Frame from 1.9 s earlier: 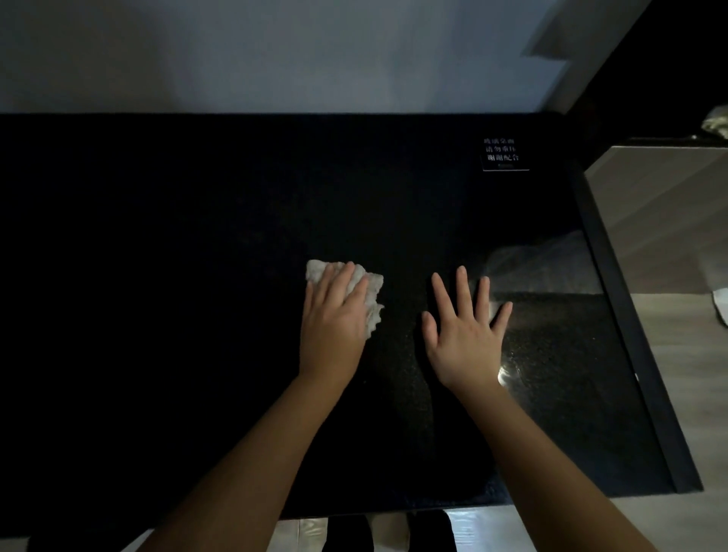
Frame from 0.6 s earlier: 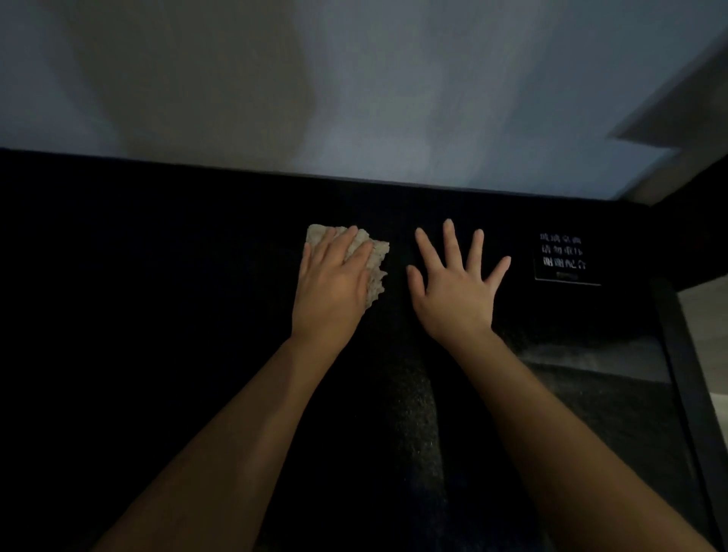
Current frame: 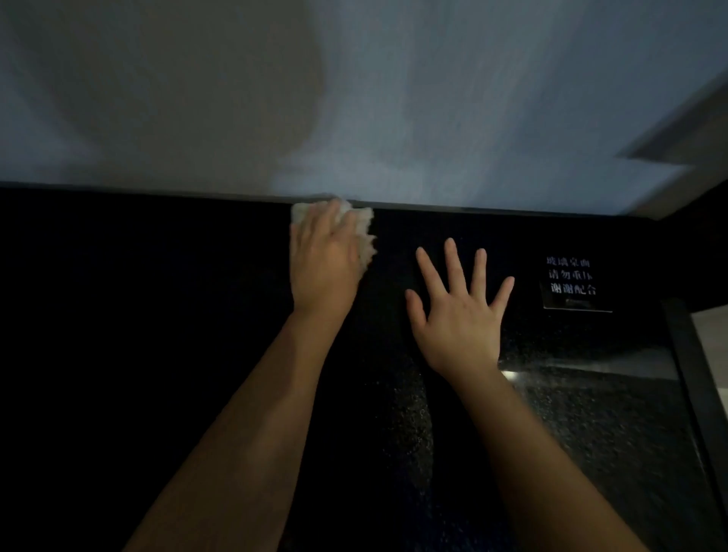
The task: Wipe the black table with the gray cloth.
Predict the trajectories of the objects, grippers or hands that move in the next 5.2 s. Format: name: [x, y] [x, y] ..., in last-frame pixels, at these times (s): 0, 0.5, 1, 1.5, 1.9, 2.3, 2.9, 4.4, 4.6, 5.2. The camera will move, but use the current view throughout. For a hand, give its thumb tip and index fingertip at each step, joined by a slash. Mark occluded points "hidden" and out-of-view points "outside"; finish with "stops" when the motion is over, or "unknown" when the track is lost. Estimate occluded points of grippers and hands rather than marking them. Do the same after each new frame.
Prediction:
gray cloth: [333, 237] [353, 228] [307, 234] [304, 282] [270, 282] [257, 308] [288, 235] [270, 343] [282, 385] [404, 410]
left hand: [348, 234]/[348, 214] [373, 237]/[373, 211] [331, 240]/[328, 216] [319, 297]/[332, 267] [294, 284]/[294, 256] [196, 313]/[185, 268] [176, 308]/[167, 261] [163, 321]/[156, 275] [151, 389]/[144, 333] [153, 406]/[145, 349]
right hand: [410, 289]/[425, 247] [410, 290]/[425, 249] [410, 290]/[426, 247] [409, 289]/[426, 248] [410, 290]/[426, 247] [285, 315]/[290, 253] [258, 232]/[274, 195] [247, 356]/[239, 309] [274, 402]/[259, 355] [386, 414]/[392, 366]

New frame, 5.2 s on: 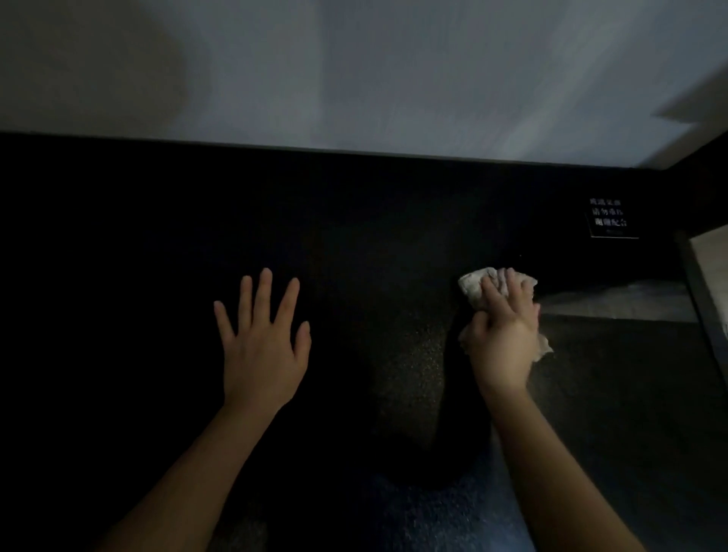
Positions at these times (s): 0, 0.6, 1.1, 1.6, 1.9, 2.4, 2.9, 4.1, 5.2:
gray cloth: [503, 314] [437, 327] [430, 339] [410, 351] [420, 436] [437, 487] [490, 516] outside [288, 527]
left hand: [303, 323]/[288, 278] [298, 322]/[286, 280] [295, 350]/[278, 308] [287, 447]/[271, 399] [286, 446]/[271, 397] [286, 445]/[273, 397] [292, 515]/[280, 457] [286, 525]/[278, 471] [196, 507]/[204, 458]
right hand: [487, 319]/[488, 283] [416, 337]/[411, 296] [414, 346]/[400, 311] [394, 358]/[380, 318] [412, 460]/[382, 419] [425, 510]/[408, 449] [475, 520]/[460, 466] outside/[591, 514] [264, 547]/[243, 498]

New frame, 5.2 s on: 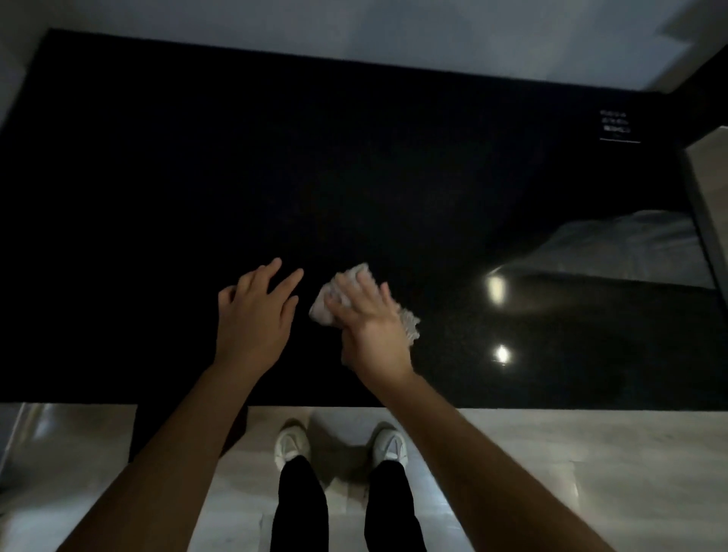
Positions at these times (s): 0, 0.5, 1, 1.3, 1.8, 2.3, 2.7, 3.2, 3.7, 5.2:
gray cloth: [362, 311] [399, 349] [367, 295] [376, 240] [388, 157] [393, 112] [386, 85] [363, 79] [361, 82] [326, 116]
left hand: [291, 298]/[294, 269] [281, 310]/[293, 278] [288, 272]/[288, 246] [299, 231]/[290, 200] [312, 158]/[300, 131] [301, 103]/[288, 79] [297, 101]/[287, 83] [290, 102]/[287, 84] [259, 100]/[250, 76] [259, 106]/[257, 84]
right hand: [345, 321]/[327, 292] [382, 355]/[386, 311] [352, 296]/[343, 267] [365, 243]/[353, 213] [377, 159]/[366, 132] [382, 111]/[373, 86] [373, 79]/[374, 55] [347, 88]/[340, 57] [347, 80]/[346, 54] [315, 128]/[305, 95]

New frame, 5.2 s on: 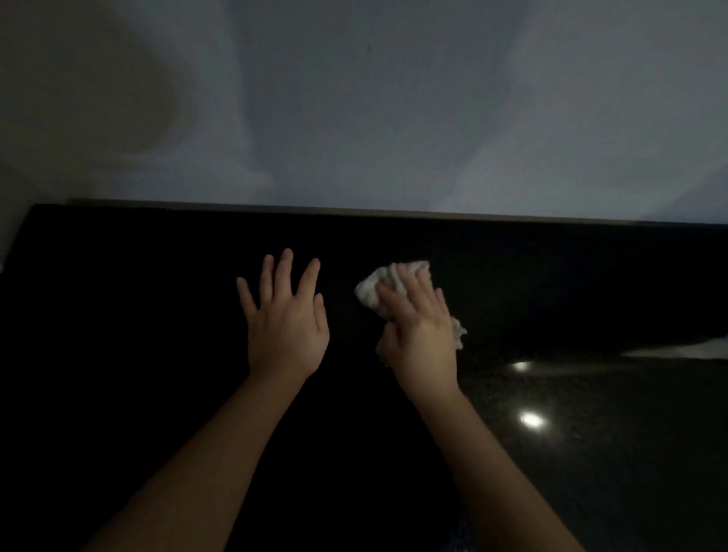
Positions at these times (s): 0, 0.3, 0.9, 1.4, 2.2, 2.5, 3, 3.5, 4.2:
gray cloth: [408, 308] [473, 311] [449, 320] [427, 414] [455, 468] [451, 453] [468, 433] outside outside
left hand: [316, 297]/[311, 262] [316, 293]/[311, 257] [329, 363]/[319, 314] [329, 394]/[323, 346] [341, 505]/[327, 445] [343, 508]/[330, 448] [351, 527]/[332, 459] outside outside
right hand: [394, 322]/[378, 281] [455, 316]/[451, 278] [435, 322]/[427, 284] [413, 429]/[386, 395] [448, 481]/[412, 464] [442, 468]/[408, 446] [454, 443]/[426, 420] outside outside

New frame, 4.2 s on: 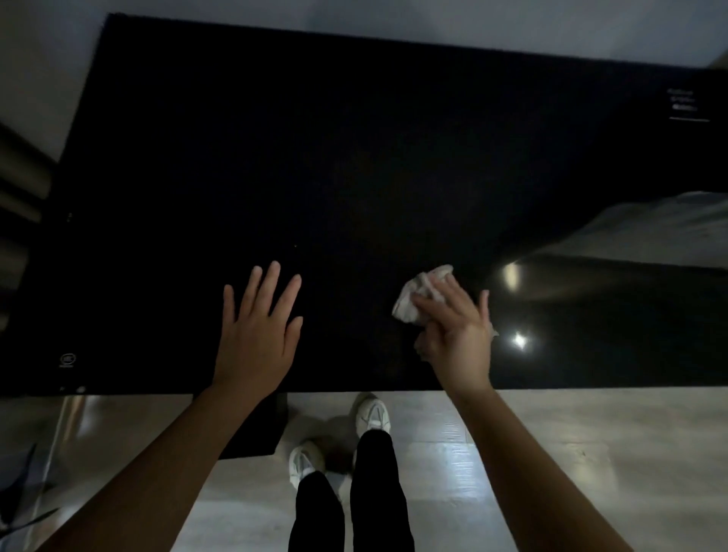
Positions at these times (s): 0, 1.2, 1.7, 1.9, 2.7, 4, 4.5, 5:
gray cloth: [439, 312] [343, 324] [359, 202] [360, 162] [368, 64] [353, 71] [347, 80] [317, 90]
left hand: [297, 312]/[291, 278] [267, 302]/[266, 266] [279, 217]/[269, 186] [279, 170]/[266, 141] [270, 101]/[259, 79] [271, 104]/[260, 77] [256, 98]/[246, 73] [225, 90]/[214, 61]
right hand: [429, 316]/[411, 297] [331, 331]/[311, 311] [348, 207]/[327, 188] [351, 164]/[330, 149] [359, 59]/[354, 31] [341, 68]/[329, 49] [337, 82]/[321, 64] [308, 98]/[287, 75]

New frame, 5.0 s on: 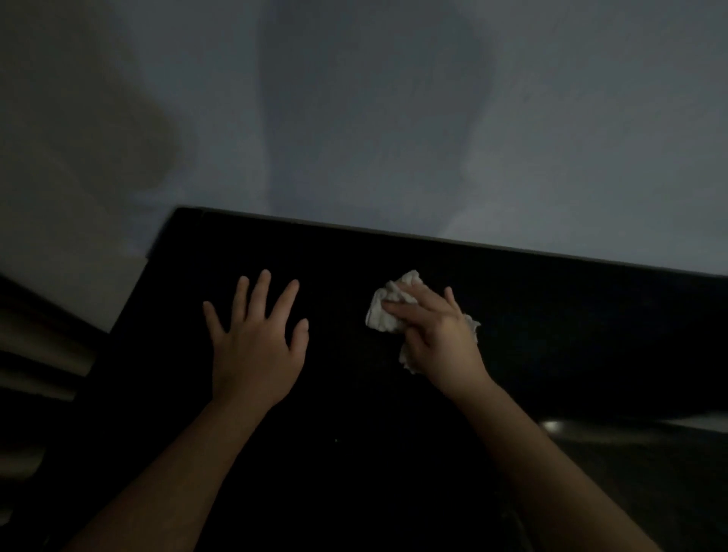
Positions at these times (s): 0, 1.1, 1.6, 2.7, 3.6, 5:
gray cloth: [417, 320] [406, 346] [402, 412] [507, 495] outside outside
left hand: [303, 317]/[293, 277] [319, 360]/[311, 314] [316, 423]/[309, 365] outside/[322, 433] outside/[323, 514] outside
right hand: [404, 326]/[380, 299] [391, 356]/[364, 331] [381, 422]/[354, 391] [492, 512]/[458, 475] outside/[406, 505] outside

